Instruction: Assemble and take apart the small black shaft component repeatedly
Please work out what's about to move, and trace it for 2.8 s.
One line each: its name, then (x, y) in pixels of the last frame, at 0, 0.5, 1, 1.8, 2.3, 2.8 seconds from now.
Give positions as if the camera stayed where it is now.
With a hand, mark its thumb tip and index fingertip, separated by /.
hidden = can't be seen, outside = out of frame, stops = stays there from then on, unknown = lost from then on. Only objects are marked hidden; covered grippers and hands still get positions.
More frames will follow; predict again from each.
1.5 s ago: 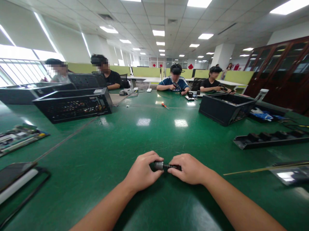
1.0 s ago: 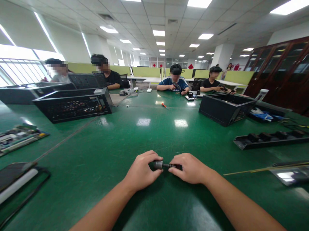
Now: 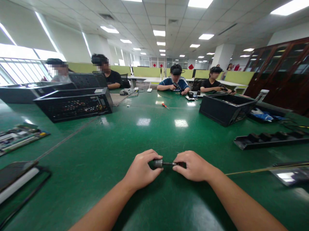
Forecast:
black shaft with silver cylindrical head: (158, 164) (158, 163) (157, 162) (156, 161) (153, 155) hidden
black coil spring: (180, 165) (181, 164) (181, 164) (182, 164) (186, 170) (182, 170)
left hand: (160, 167)/(163, 161) (160, 167)/(164, 161) (159, 166)/(163, 160) (159, 165)/(161, 158) (157, 160)/(157, 153) unknown
right hand: (174, 168)/(175, 169) (175, 168)/(176, 168) (175, 167)/(176, 168) (176, 168)/(177, 168) (184, 177)/(190, 180) (180, 177)/(180, 176)

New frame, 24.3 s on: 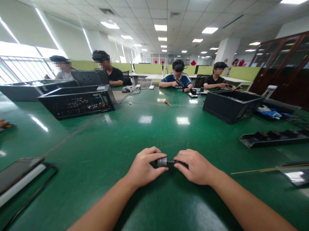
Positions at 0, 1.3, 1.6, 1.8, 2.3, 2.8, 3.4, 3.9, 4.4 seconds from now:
black shaft with silver cylindrical head: (162, 162) (160, 160) (160, 159) (159, 159) (159, 158) (159, 158) (156, 153) (94, 162) (74, 185)
left hand: (166, 168)/(167, 158) (164, 166)/(165, 156) (164, 165)/(165, 155) (164, 165)/(164, 155) (163, 164)/(165, 154) (164, 163)/(165, 154) (162, 157)/(160, 149) (97, 166)/(97, 160) (102, 181)/(99, 171)
right hand: (176, 165)/(173, 165) (177, 163)/(175, 163) (178, 163)/(175, 162) (178, 163)/(175, 162) (179, 162)/(176, 161) (179, 161)/(177, 160) (179, 162)/(177, 161) (181, 164)/(177, 163) (169, 174)/(169, 167)

